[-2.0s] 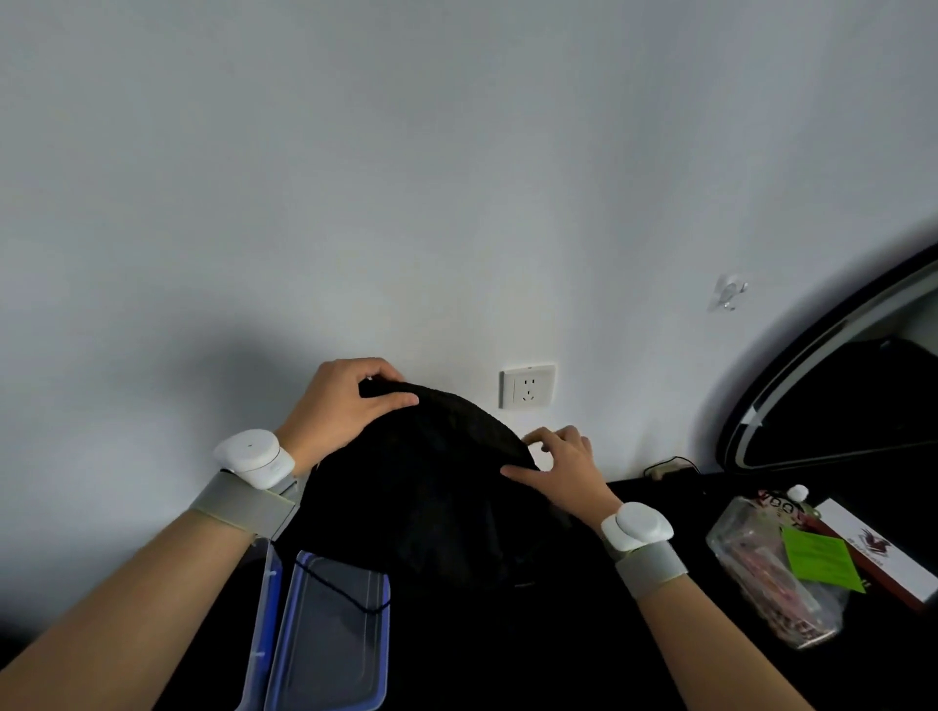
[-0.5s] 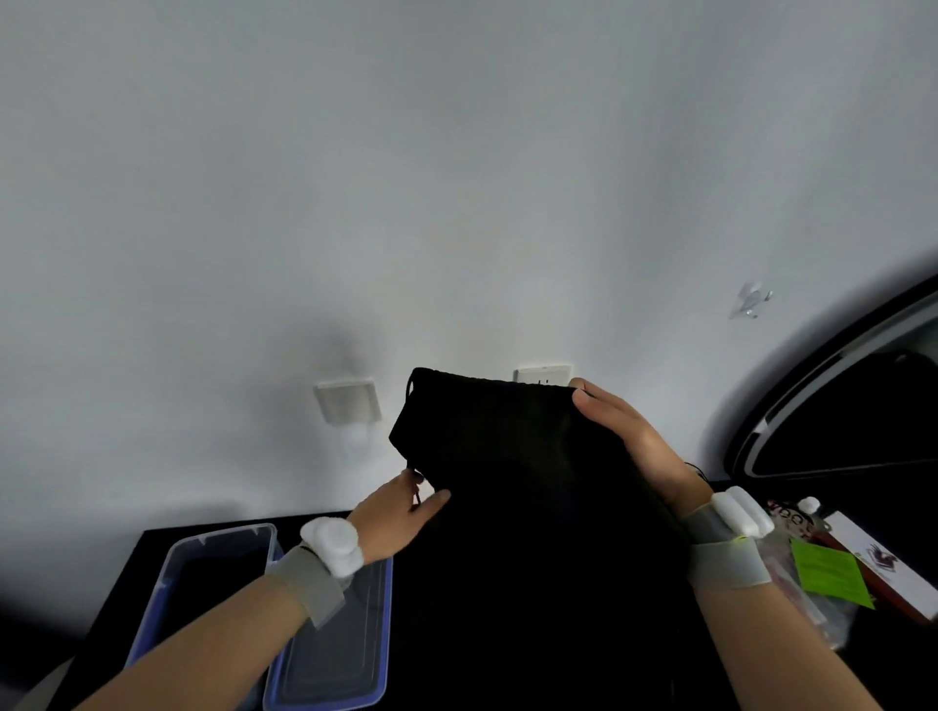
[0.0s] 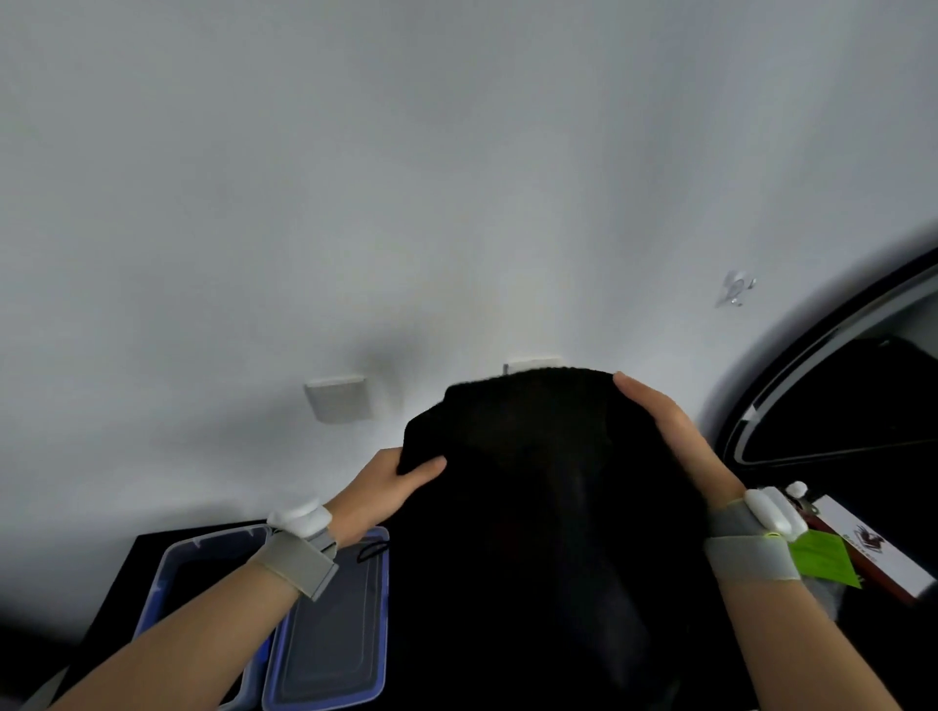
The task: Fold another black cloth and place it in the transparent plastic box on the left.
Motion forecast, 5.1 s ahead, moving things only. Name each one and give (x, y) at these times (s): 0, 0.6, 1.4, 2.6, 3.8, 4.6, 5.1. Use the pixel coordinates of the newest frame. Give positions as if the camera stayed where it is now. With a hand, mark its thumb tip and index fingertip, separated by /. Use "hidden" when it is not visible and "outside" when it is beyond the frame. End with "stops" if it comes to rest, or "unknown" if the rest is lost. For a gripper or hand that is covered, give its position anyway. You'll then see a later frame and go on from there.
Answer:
black drawstring cloth bag: (542, 528) (438, 541) (433, 535) (487, 526) (364, 531) (388, 509) (375, 520)
left hand: (446, 458)/(450, 463) (446, 415)/(453, 417) (381, 417)/(349, 373) (366, 445)/(355, 413) (201, 440)/(191, 405) (234, 434)/(222, 410) (209, 419)/(184, 416)
right hand: (613, 379)/(587, 398) (561, 505)/(566, 530) (519, 530)/(501, 548) (601, 459)/(592, 440) (536, 478)/(529, 422) (553, 442)/(557, 420) (562, 423)/(568, 417)

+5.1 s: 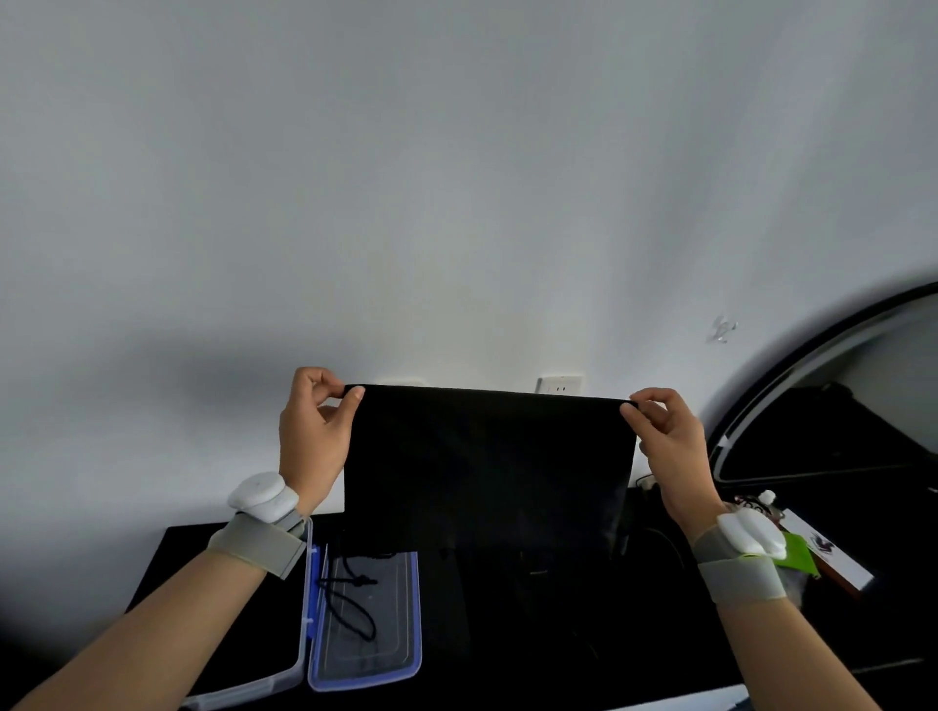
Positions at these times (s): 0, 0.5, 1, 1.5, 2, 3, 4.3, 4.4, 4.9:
black drawstring cloth bag: (487, 472) (499, 455) (526, 469) (459, 512) (462, 524) (520, 495) (479, 525) (486, 521) (508, 515)
left hand: (358, 389)/(338, 386) (375, 417)/(362, 378) (416, 417)/(417, 400) (466, 432)/(478, 415) (424, 410)/(427, 368) (448, 449)/(474, 461) (431, 411)/(443, 440) (422, 408)/(440, 440) (450, 445)/(463, 464)
right hand: (623, 407)/(630, 401) (639, 421)/(645, 389) (662, 443)/(660, 412) (490, 506)/(509, 457) (465, 473)/(462, 484) (561, 403)/(533, 420) (538, 463)/(522, 476) (541, 459)/(524, 468) (567, 431)/(549, 446)

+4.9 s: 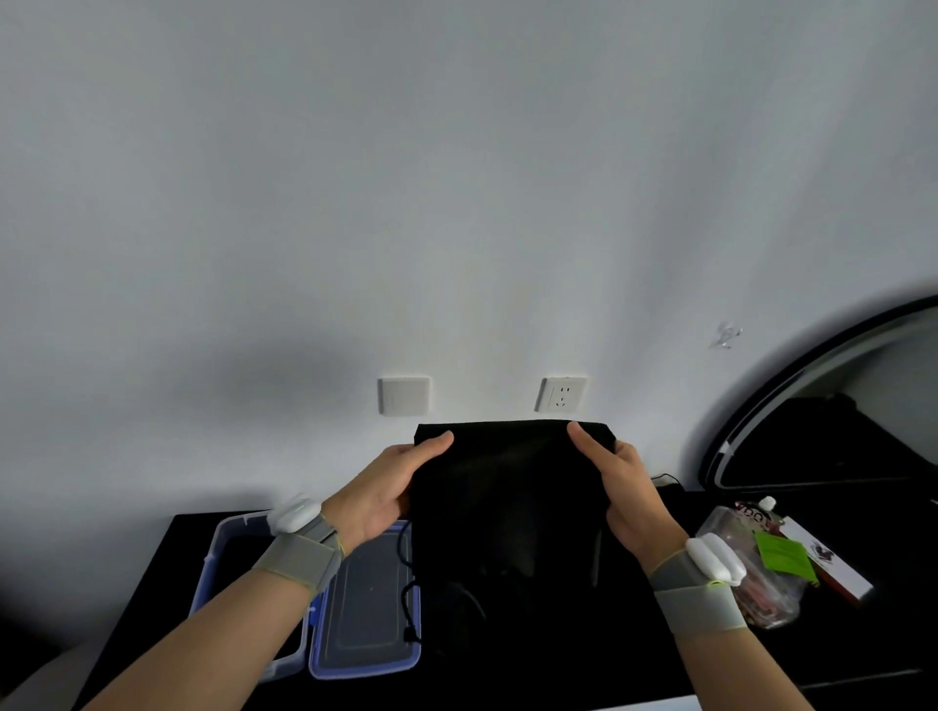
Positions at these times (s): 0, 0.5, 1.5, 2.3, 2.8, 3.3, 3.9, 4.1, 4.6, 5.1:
black drawstring cloth bag: (509, 506) (506, 489) (508, 451) (521, 437) (510, 442) (508, 435) (500, 419) (497, 411) (503, 410) (510, 379)
left hand: (455, 436)/(466, 457) (453, 428)/(460, 418) (448, 398)/(454, 358) (458, 408)/(468, 397) (448, 417)/(452, 409) (468, 446)/(463, 422) (456, 432)/(441, 401) (455, 423)/(442, 394) (486, 441)/(443, 387) (497, 507)/(489, 510)
right hand: (568, 426)/(551, 440) (571, 435)/(565, 432) (606, 409)/(579, 403) (597, 385)/(575, 390) (576, 408)/(540, 430) (564, 426)/(551, 413) (581, 410)/(568, 392) (592, 405)/(558, 403) (521, 426)/(513, 420) (522, 410)/(521, 394)

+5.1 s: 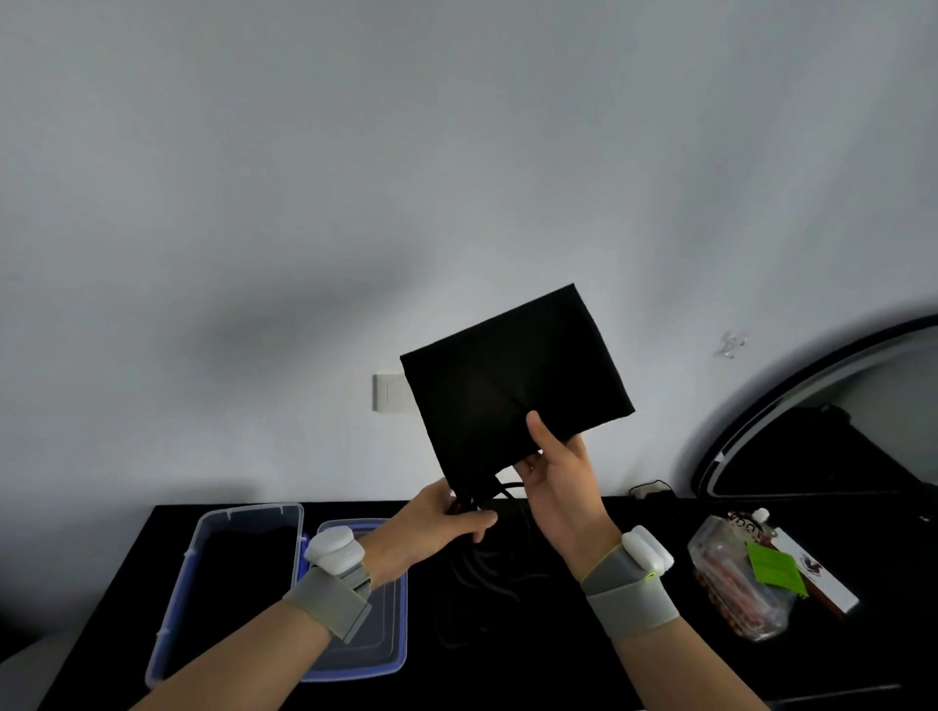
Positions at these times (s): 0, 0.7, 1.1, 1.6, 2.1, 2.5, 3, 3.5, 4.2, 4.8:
black drawstring cloth bag: (516, 384) (528, 347) (558, 319) (567, 351) (588, 361) (609, 396) (563, 499) (548, 489) (479, 479) (307, 438)
left hand: (498, 518)/(489, 520) (511, 486)/(509, 417) (514, 515)/(534, 484) (532, 498)/(551, 489) (568, 480)/(558, 492) (536, 502)/(542, 505) (492, 483)/(502, 478) (506, 466)/(512, 469) (465, 474)/(469, 448) (244, 435)/(260, 401)
right hand: (528, 417)/(526, 399) (534, 393)/(522, 372) (564, 367)/(537, 348) (572, 393)/(536, 381) (582, 408)/(555, 388) (632, 420)/(602, 408) (581, 516)/(572, 502) (572, 500)/(567, 494) (475, 480)/(473, 475) (302, 456)/(329, 436)

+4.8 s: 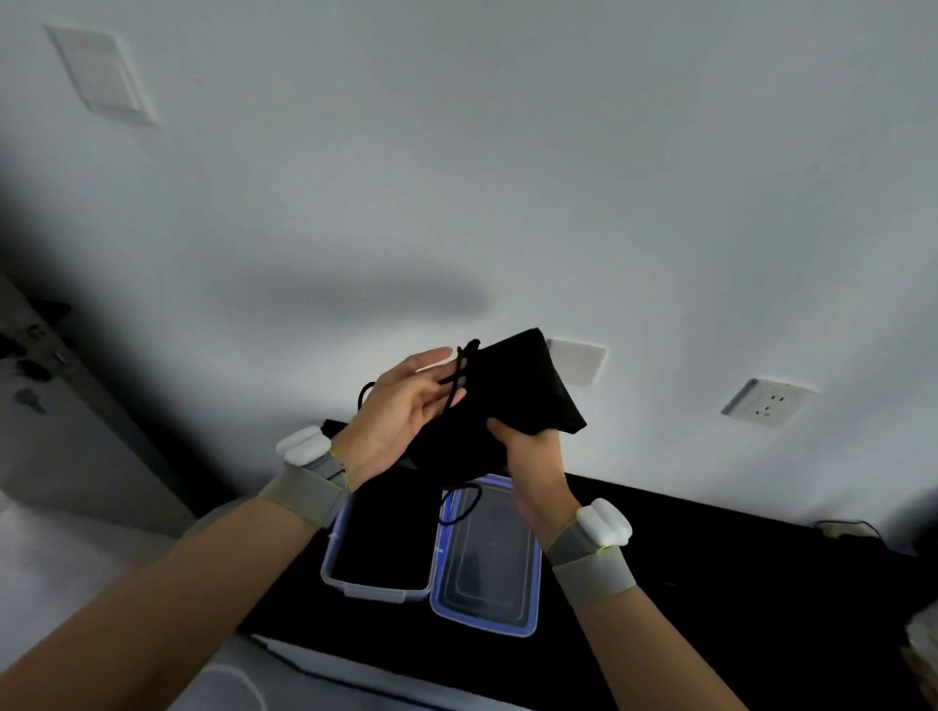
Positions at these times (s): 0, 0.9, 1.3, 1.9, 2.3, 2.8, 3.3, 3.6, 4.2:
black drawstring cloth bag: (491, 403) (414, 393) (414, 355) (416, 451) (398, 493) (391, 494) (400, 505) (403, 505) (394, 512)
left hand: (436, 391)/(453, 358) (367, 437)/(380, 419) (371, 410)/(381, 386) (421, 500)/(437, 497) (385, 543)/(389, 544) (373, 491)/(373, 467) (382, 515)/(367, 473) (380, 539)/(393, 469) (383, 529)/(397, 469)
right hand: (484, 421)/(507, 403) (411, 418)/(427, 419) (412, 388)/(428, 377) (426, 472)/(438, 467) (423, 519)/(401, 489) (437, 516)/(406, 508) (428, 526)/(410, 506) (430, 533)/(399, 524) (391, 518)/(426, 466)

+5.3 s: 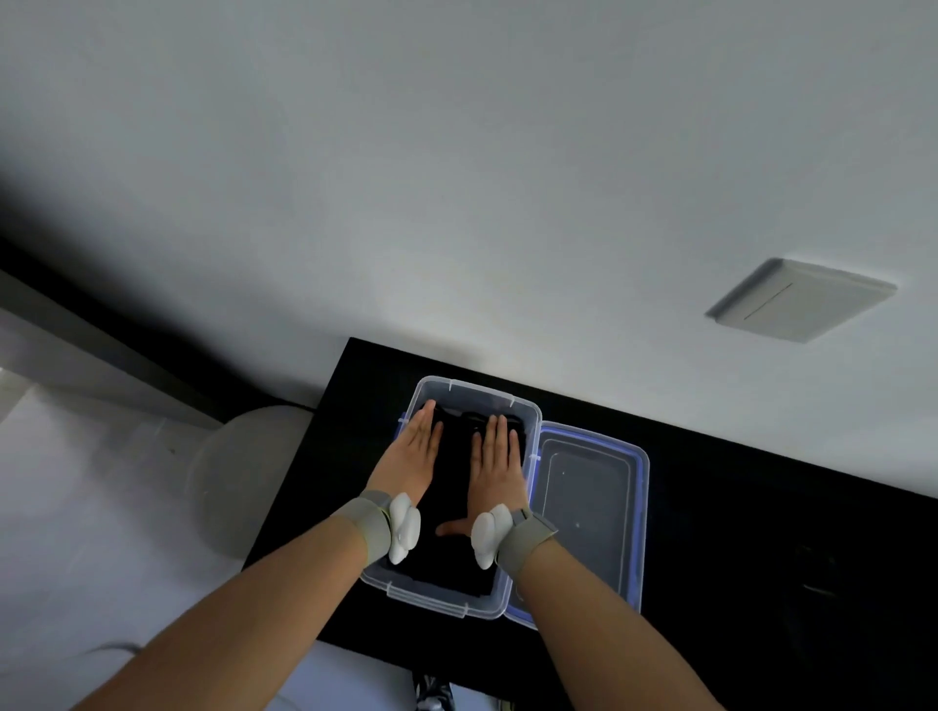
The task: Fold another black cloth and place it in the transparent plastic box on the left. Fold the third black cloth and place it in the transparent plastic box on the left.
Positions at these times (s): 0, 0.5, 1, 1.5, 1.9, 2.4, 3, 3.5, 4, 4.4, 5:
black drawstring cloth bag: (451, 495) (462, 512) stops
black cloth bag marked 13: (824, 623) (824, 623) (824, 623) (824, 623) (824, 623) (824, 623) (824, 623) (827, 642) (802, 611) (773, 620) (772, 626)
left hand: (433, 458)/(444, 414) (444, 497)/(431, 417) (499, 493)/(499, 420) (646, 578)/(656, 504) (741, 670)/(739, 584) outside/(756, 616) (740, 693)/(737, 608) (741, 693)/(743, 609) (739, 697)/(740, 616) (757, 707)/(731, 615) (754, 700)/(738, 622)
right hand: (437, 520)/(483, 423) (452, 502)/(491, 428) (499, 489)/(519, 421) (645, 572)/(655, 499) (757, 636)/(755, 568) (909, 692)/outside outside outside (842, 694)/(834, 624) (773, 698)/(758, 631) (750, 707)/(737, 635)

